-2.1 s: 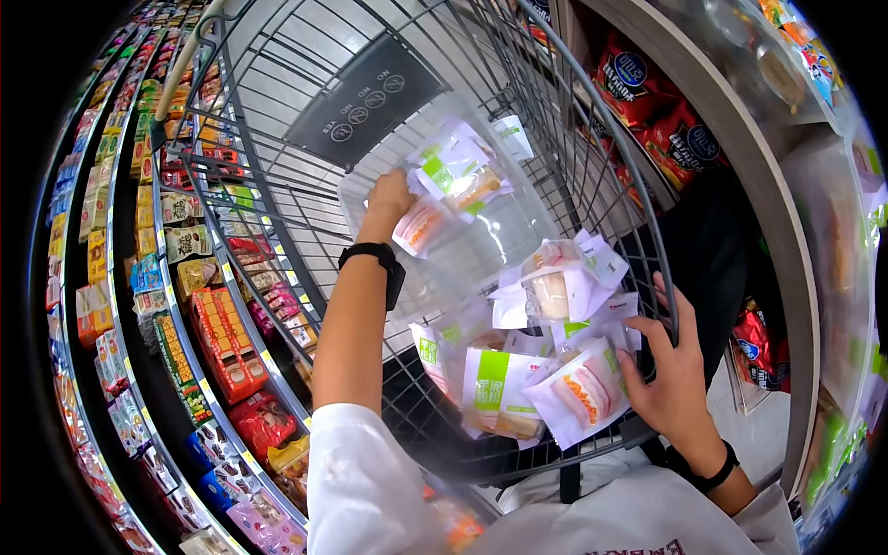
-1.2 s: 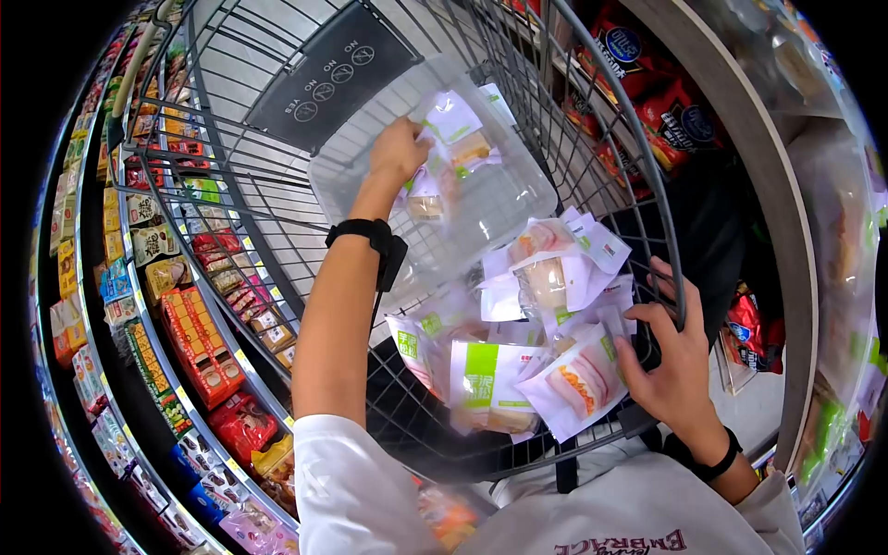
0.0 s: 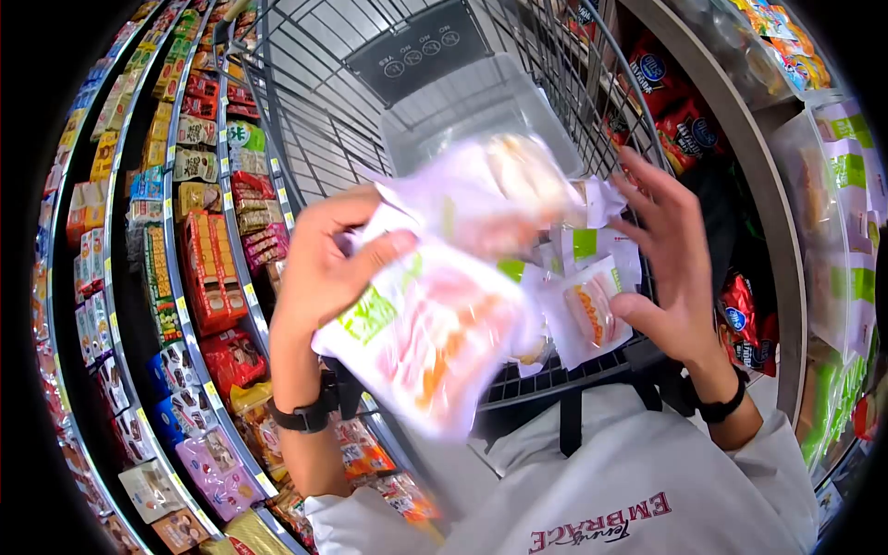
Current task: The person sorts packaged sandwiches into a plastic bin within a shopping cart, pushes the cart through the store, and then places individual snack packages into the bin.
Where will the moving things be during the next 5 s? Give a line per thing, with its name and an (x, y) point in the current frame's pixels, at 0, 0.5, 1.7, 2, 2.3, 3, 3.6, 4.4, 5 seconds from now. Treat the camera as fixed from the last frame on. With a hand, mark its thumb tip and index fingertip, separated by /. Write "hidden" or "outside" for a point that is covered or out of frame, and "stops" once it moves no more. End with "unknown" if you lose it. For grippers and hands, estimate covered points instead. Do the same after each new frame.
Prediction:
lilac and green sandwich packet: (423, 330) (454, 369) (529, 328) (534, 329) (536, 326) (550, 325) (579, 317) (579, 303) (579, 300)
lilac and green sandwich packet: (486, 191) (597, 260) (637, 239) stops
lilac and green sandwich packet: hidden hidden (426, 334) (431, 337) (429, 337) (446, 322) (473, 298) (459, 368) (465, 370)
left hand: (413, 243)/(403, 230) (445, 292)/(453, 279) (545, 283)/(544, 260) (548, 285)/(550, 265) (545, 282)/(547, 267) (534, 264)/(504, 269) (485, 200)/(505, 255) (458, 329)/(462, 331) (416, 375)/(456, 354)
right hand: (608, 299)/(644, 166) (646, 289)/(622, 239) (586, 357)/(586, 274) (592, 355)/(592, 276) (591, 354)/(594, 275) (605, 348)/(613, 277) (624, 342)/(635, 283) (622, 329)/(635, 273) (621, 326)/(632, 271)

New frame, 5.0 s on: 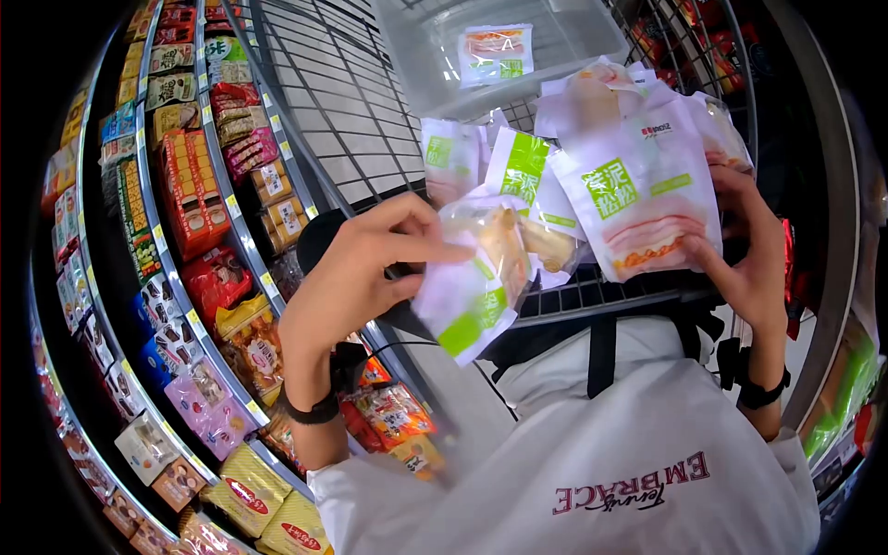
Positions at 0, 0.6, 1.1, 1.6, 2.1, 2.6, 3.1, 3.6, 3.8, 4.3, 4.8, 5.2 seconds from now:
lilac and green sandwich packet: (638, 194) (638, 192) (645, 200) (639, 213) (631, 219) (636, 215) (650, 216) (680, 224) (688, 221) (653, 213) stops
lilac and green sandwich packet: (476, 275) (489, 199) (489, 208) (461, 204) stops
left hand: (412, 280)/(470, 251) (443, 164)/(449, 149) (442, 173)/(445, 158) (403, 11)/outside (485, 62)/(476, 63) (507, 72)/(481, 39) (532, 58)/(521, 46) (550, 52)/(565, 37) (531, 57)/(538, 50) outside unknown
right hand: (689, 238)/(709, 171) (691, 234)/(710, 161) (714, 219)/(735, 184) (708, 206)/(721, 174) (708, 202)/(723, 171) (710, 200)/(722, 173) (708, 198)/(716, 174) (711, 201)/(716, 181) (711, 197)/(715, 178) (710, 196)/(716, 177) (704, 205)/(722, 175) (705, 203)/(720, 176)

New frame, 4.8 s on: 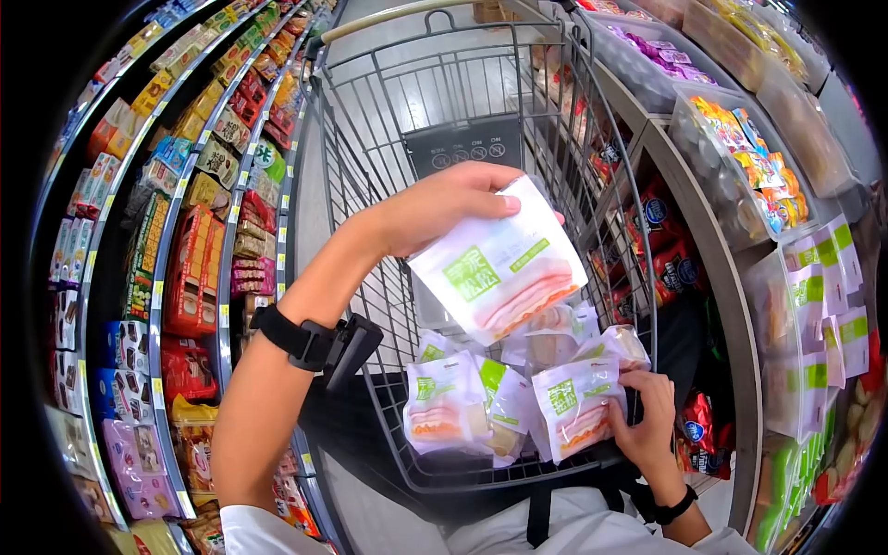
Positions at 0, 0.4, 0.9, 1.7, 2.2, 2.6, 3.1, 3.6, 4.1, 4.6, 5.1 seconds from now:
lilac and green sandwich packet: (580, 407) (579, 408) (574, 422) (578, 417) (542, 391) (460, 225) (456, 245) (466, 283) stops
lilac and green sandwich packet: (445, 405) (445, 405) (445, 405) (445, 405) (445, 405) (445, 405) (445, 405) (445, 405) (445, 422) (376, 430) (289, 397)
lilac and green sandwich packet: (502, 405) (502, 405) (502, 405) (502, 405) (502, 405) (502, 405) (502, 405) (502, 405) (502, 405) (487, 407) (697, 313)
left hand: (524, 209)/(541, 206) (479, 193)/(484, 195) (429, 217)/(437, 215) (553, 365)/(579, 371) (521, 310)/(525, 312) (455, 217)/(460, 210) (455, 228)/(464, 226) (473, 329)/(482, 316) (426, 414)/(441, 402) (335, 430)/(331, 424) (250, 384)/(249, 368)
right hand: (615, 400)/(625, 380) (616, 399)/(625, 380) (617, 399)/(624, 380) (619, 397)/(626, 379) (625, 394)/(637, 373) (624, 393)/(633, 374) (624, 394)/(631, 377) (625, 393)/(631, 378) (548, 428)/(546, 387) (489, 402)/(484, 380) (751, 274)/(731, 257)

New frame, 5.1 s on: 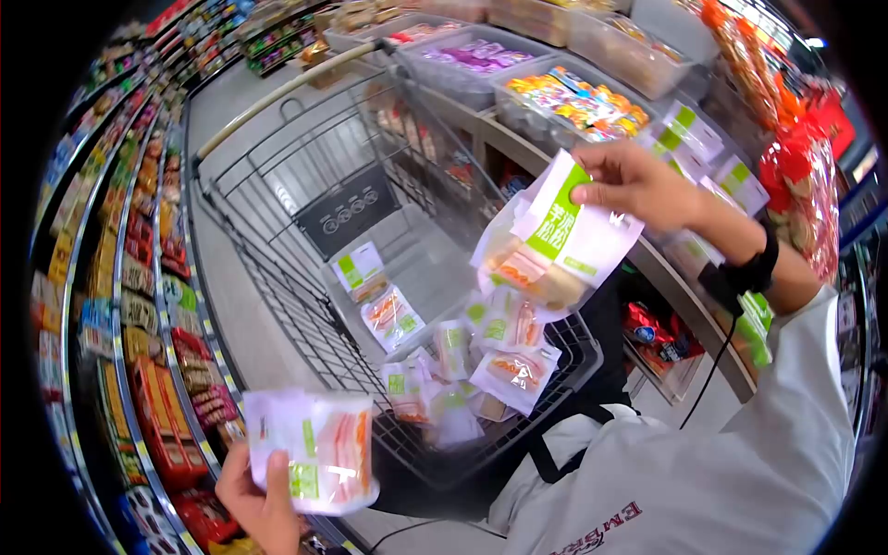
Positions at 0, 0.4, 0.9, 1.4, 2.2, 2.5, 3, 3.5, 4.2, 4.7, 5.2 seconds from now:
lilac and green sandwich packet: (391, 318) (391, 318) (391, 318) (391, 318) (391, 318) (391, 318) (391, 318) (391, 318) (361, 295) (381, 312) (369, 302)
lilac and green sandwich packet: (311, 450) (318, 475) (360, 346) (376, 336) (408, 319) (425, 341) (420, 363) hidden hidden hidden hidden
lilac and green sandwich packet: (555, 239) (583, 185) (393, 283) (369, 303) (435, 271) (409, 300) (399, 329) (447, 390) (427, 375) stops
left hand: (279, 449)/(271, 440) (259, 471)/(243, 451) (341, 345)/(339, 346) (360, 335)/(355, 329) (392, 331)/(396, 314) (411, 333)/(408, 325) (397, 355)/(393, 354) (427, 420)/(423, 418) (413, 409)/(406, 407) (408, 404)/(404, 404) (410, 404)/(406, 399)
right hand: (571, 194)/(556, 192) (564, 137)/(543, 117) (394, 252)/(392, 255) (379, 281)/(373, 282) (425, 245)/(422, 237) (411, 281)/(410, 274) (387, 297)/(390, 304) (428, 329)/(424, 334) (369, 276)/(371, 268) (395, 310)/(393, 296) (387, 294)/(375, 295)

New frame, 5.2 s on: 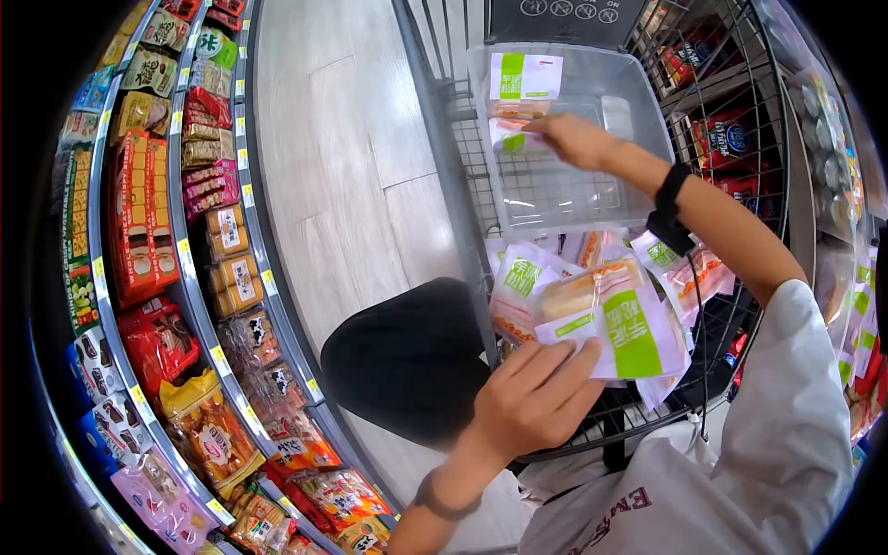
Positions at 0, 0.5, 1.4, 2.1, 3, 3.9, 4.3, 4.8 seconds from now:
lilac and green sandwich packet: (516, 133) (527, 116) (580, 122) (723, 303) (755, 425) (733, 373) (628, 154) (525, 121)
lilac and green sandwich packet: hidden hidden hidden hidden hidden hidden (696, 391) (662, 354)
lilac and green sandwich packet: (608, 322) (606, 319) (593, 302) (686, 420) (683, 422) (698, 459) (653, 427) (605, 374)
left hand: (590, 381)/(590, 371) (591, 380)/(590, 369) (592, 360)/(596, 350) (647, 382)/(664, 369) (681, 449)/(697, 430) (649, 419)/(664, 410) (610, 398)/(639, 381) (610, 398)/(628, 379)
right hand: (545, 137)/(525, 127) (550, 92)/(543, 83) (613, 95)/(592, 77) (735, 237)/(722, 215) (754, 437)/(727, 394) (807, 372)/(759, 323) (668, 137)/(665, 123) (547, 107)/(536, 99)

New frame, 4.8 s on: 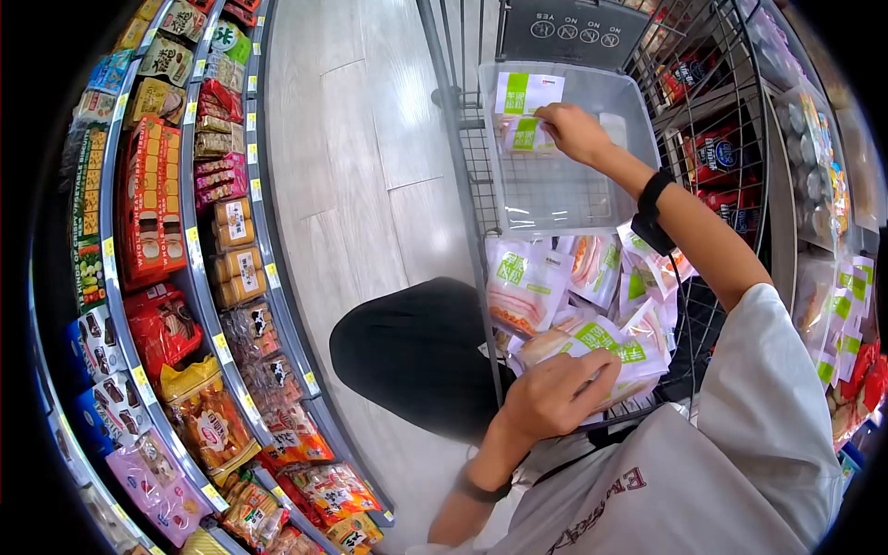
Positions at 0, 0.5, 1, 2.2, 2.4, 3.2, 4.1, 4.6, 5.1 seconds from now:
lilac and green sandwich packet: (527, 135) (532, 141) (533, 113) stops
lilac and green sandwich packet: (641, 340) (668, 349) (684, 377) (624, 384) (621, 384) (686, 310) (550, 201) (588, 209) (588, 209)
lilac and green sandwich packet: (590, 354) (607, 363) (614, 368) (531, 154) (524, 158) (557, 162) stops
lilac and green sandwich packet: (524, 284) (524, 284) (524, 284) (524, 284) (524, 284) (524, 284) (524, 284) (528, 283) (589, 250)
left hand: (595, 379)/(610, 361) (594, 373)/(610, 350) (575, 338)/(586, 329) (575, 335)/(568, 332) (574, 337)/(567, 336) (584, 354)/(526, 312) (568, 364)/(566, 326) (569, 346)/(564, 311) (608, 335)/(591, 302)
right hand: (547, 122)/(538, 115) (547, 120)/(540, 113) (573, 197)/(549, 176) (550, 140)/(552, 133) (541, 150)/(556, 141) (655, 294)/(656, 225) (560, 184)/(552, 168) (585, 217)/(578, 207) (621, 229)/(595, 192)

